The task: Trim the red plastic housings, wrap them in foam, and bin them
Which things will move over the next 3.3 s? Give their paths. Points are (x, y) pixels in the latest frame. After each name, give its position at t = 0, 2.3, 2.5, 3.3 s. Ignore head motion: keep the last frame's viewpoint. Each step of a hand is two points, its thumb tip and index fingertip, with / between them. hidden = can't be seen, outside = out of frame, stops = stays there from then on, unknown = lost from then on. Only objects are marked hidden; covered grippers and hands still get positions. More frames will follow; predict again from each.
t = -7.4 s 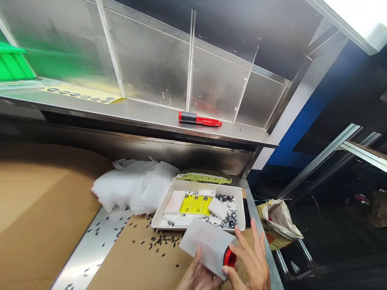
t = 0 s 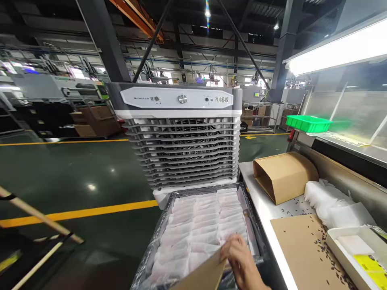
flat printed cardboard sheet: (204, 276) (203, 214) stops
right hand: (225, 255)/(219, 257) (228, 211)/(231, 204) (227, 211)/(230, 203) (228, 206)/(232, 199)

